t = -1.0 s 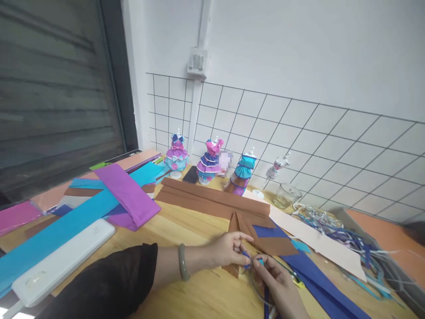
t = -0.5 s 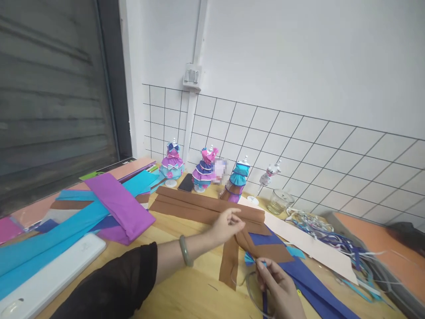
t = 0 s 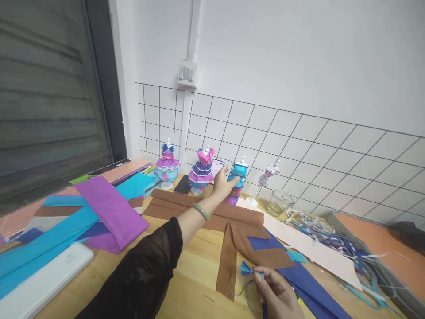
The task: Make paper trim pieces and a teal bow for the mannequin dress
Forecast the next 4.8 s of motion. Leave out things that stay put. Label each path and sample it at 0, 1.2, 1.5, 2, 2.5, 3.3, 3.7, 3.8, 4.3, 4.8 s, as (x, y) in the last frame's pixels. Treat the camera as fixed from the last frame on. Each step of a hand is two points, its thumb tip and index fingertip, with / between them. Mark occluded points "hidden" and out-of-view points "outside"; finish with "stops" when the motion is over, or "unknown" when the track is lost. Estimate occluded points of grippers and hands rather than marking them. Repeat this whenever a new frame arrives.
mini mannequin in teal, brown and purple dress: (236, 183) (219, 222) (213, 225) (211, 225) (223, 239) (225, 242) (226, 242) (227, 242) (231, 241) (232, 239)
small teal paper bow: (248, 269) (250, 274) (251, 272) (246, 267) (232, 225) (233, 220) (234, 219) (235, 219) (240, 217) (243, 215)
left hand: (238, 178)/(228, 165) (238, 166)/(236, 169) (231, 180)/(231, 180) (229, 182)/(228, 181) (240, 190)/(237, 187) (246, 197)/(241, 191) (248, 198)/(243, 192) (248, 199)/(243, 193) (248, 212)/(248, 193) (243, 218)/(248, 189)
right hand: (255, 274)/(251, 273) (258, 278)/(254, 280) (259, 276)/(257, 282) (255, 271)/(251, 267) (236, 230)/(233, 229) (239, 225)/(239, 225) (240, 224)/(239, 223) (240, 224)/(240, 223) (245, 221)/(244, 223) (250, 217)/(246, 221)

